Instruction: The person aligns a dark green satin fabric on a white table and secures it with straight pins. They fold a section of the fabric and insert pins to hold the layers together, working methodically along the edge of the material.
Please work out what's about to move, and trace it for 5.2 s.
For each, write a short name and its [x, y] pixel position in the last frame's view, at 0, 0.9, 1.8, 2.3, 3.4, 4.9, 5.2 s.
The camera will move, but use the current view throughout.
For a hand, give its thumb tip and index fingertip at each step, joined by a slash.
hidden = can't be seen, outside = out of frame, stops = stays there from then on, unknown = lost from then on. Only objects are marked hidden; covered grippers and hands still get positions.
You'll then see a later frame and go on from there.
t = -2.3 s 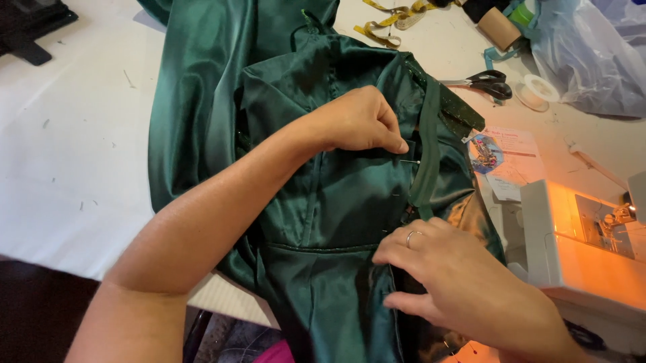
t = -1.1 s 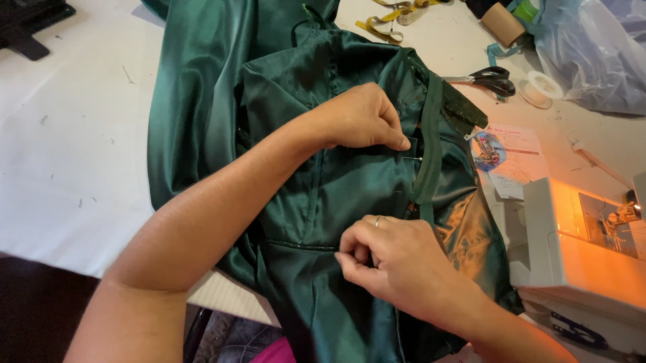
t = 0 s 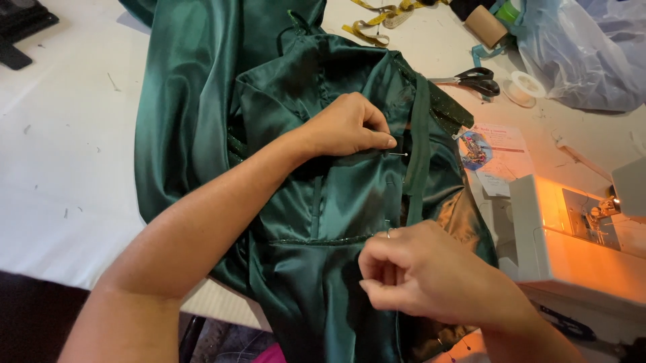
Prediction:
right hand: [368, 285]/[378, 285] [345, 253]/[358, 252] [451, 220]/[462, 220] [349, 237]/[351, 228] [360, 254]/[354, 258] [469, 220]/[480, 179] [381, 257]/[391, 249]

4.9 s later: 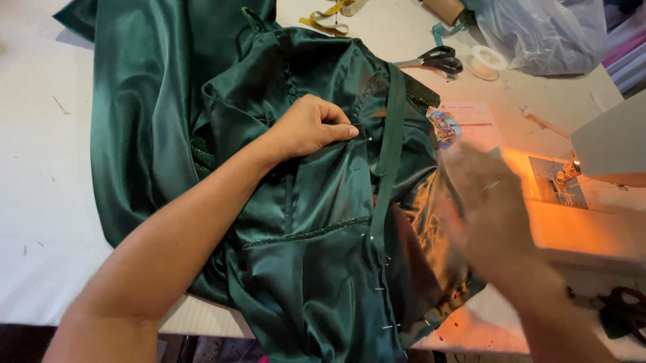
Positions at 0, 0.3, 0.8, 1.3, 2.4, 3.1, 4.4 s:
dark green satin garment: [283, 179] [283, 179] [284, 179] [285, 178] [304, 167] [333, 177] [309, 179]
left hand: [357, 130]/[351, 138] [358, 130]/[351, 138] [357, 131]/[351, 138] [357, 131]/[351, 139] [374, 97]/[366, 102] [383, 121]/[381, 120] [384, 123]/[398, 122]
right hand: [439, 199]/[443, 158] [356, 248]/[364, 238] [343, 241]/[374, 232] [358, 230]/[385, 228] [406, 225]/[395, 200] [435, 176]/[392, 135] [374, 145]/[374, 133]

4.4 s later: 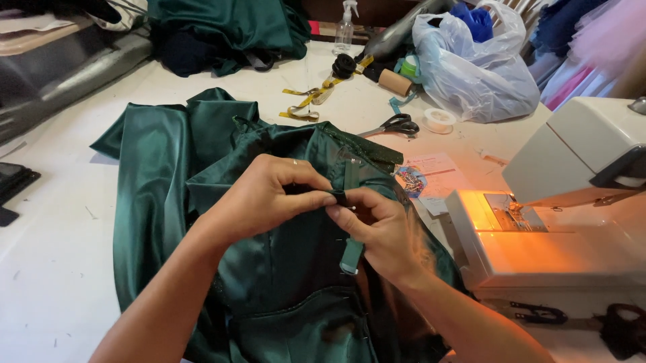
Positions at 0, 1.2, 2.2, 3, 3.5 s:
dark green satin garment: [283, 242] [299, 201] [245, 240] [233, 247] [241, 259]
left hand: [328, 193]/[339, 190] [287, 127]/[289, 126] [211, 352]/[226, 338] [234, 319]/[222, 294] [223, 304]/[220, 302]
right hand: [332, 208]/[331, 199] [400, 107]/[387, 96] [245, 328]/[227, 328] [214, 319]/[198, 292] [219, 313]/[201, 295]

